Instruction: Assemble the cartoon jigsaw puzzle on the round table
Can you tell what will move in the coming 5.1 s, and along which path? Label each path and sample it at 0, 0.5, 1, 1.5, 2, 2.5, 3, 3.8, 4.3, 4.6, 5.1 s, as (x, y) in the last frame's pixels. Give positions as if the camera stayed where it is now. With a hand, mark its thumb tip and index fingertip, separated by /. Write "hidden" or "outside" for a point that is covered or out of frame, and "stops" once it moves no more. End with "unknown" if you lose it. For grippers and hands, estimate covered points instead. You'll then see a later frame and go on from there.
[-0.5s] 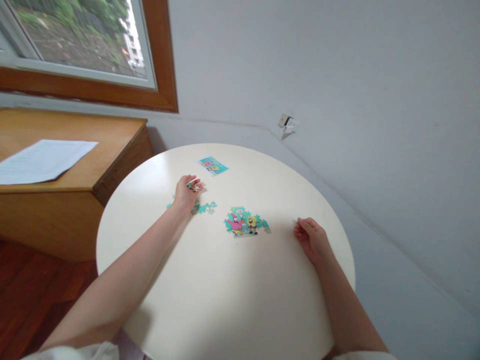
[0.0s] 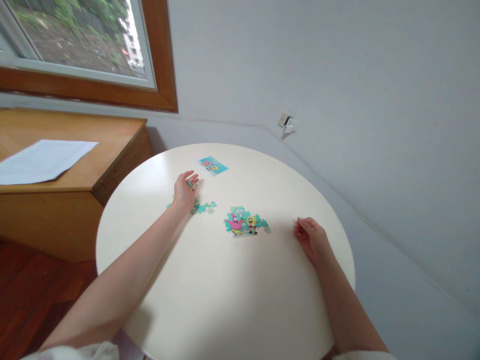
left hand: (188, 172)/(193, 173) (188, 173)/(195, 173) (197, 177)/(199, 176) (211, 198)/(212, 197) (209, 197)/(209, 203) (207, 196)/(209, 197) (205, 197)/(209, 201) (202, 194)/(203, 196) (201, 191)/(201, 196) (200, 191)/(199, 197) (196, 185)/(197, 189)
right hand: (298, 219)/(301, 225) (298, 219)/(301, 225) (298, 219)/(301, 225) (298, 219)/(301, 225) (298, 219)/(301, 225) (298, 219)/(301, 225) (297, 218)/(300, 225) (296, 219)/(300, 225) (297, 219)/(300, 225) (297, 219)/(300, 225) (284, 220)/(290, 225)

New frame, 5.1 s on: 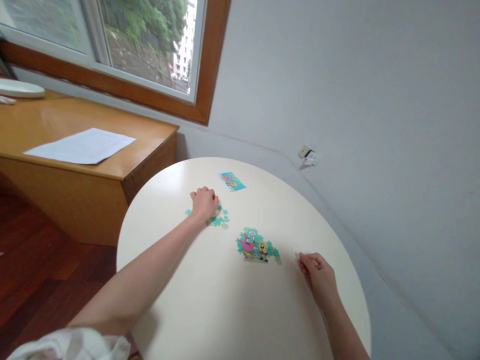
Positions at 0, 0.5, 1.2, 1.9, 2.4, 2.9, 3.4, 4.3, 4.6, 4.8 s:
left hand: (216, 197)/(215, 201) (205, 189)/(207, 194) (207, 190)/(208, 196) (199, 190)/(202, 195) (206, 207)/(208, 211) (203, 222)/(208, 222) (202, 222)/(206, 222) (201, 225)/(205, 222) (204, 225)/(207, 223) (206, 224)/(210, 224)
right hand: (298, 254)/(302, 261) (288, 222)/(293, 217) (286, 228)/(290, 220) (285, 228)/(289, 219) (283, 227)/(287, 219) (283, 228)/(287, 220) (284, 227)/(287, 219) (280, 215)/(284, 212) stops

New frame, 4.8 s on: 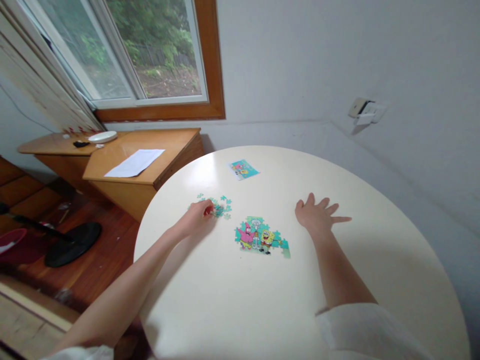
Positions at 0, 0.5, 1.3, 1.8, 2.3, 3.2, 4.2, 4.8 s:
pale green jigsaw piece: (213, 211) (228, 202) (229, 200) (232, 203) (233, 206) (240, 232) (239, 243) (239, 244)
left hand: (208, 215)/(211, 215) (229, 200)/(226, 202) (229, 201)/(229, 198) (228, 207)/(231, 201) (228, 208)/(232, 203) (237, 228)/(243, 231) (235, 242)/(235, 250) (235, 243)/(234, 250)

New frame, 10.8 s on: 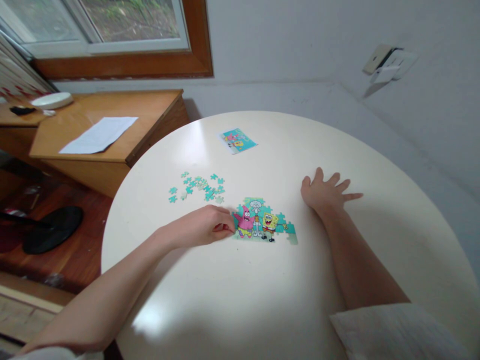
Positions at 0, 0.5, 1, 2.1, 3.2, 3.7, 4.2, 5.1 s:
left hand: (232, 232)/(232, 242) (228, 232)/(239, 244) (221, 231)/(236, 243) (224, 231)/(232, 243) (232, 229)/(243, 239) (223, 218)/(242, 222) (223, 222)/(233, 231) (223, 222)/(244, 226)

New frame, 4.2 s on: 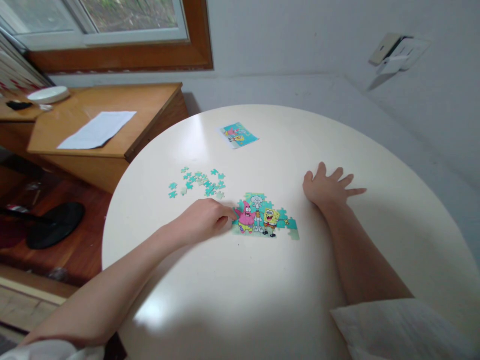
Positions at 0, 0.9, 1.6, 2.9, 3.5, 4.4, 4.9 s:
left hand: (223, 217)/(234, 227) (224, 217)/(244, 222) (228, 220)/(245, 219) (226, 220)/(240, 226) (230, 223)/(245, 228) (229, 219)/(244, 215) (227, 218)/(242, 212)

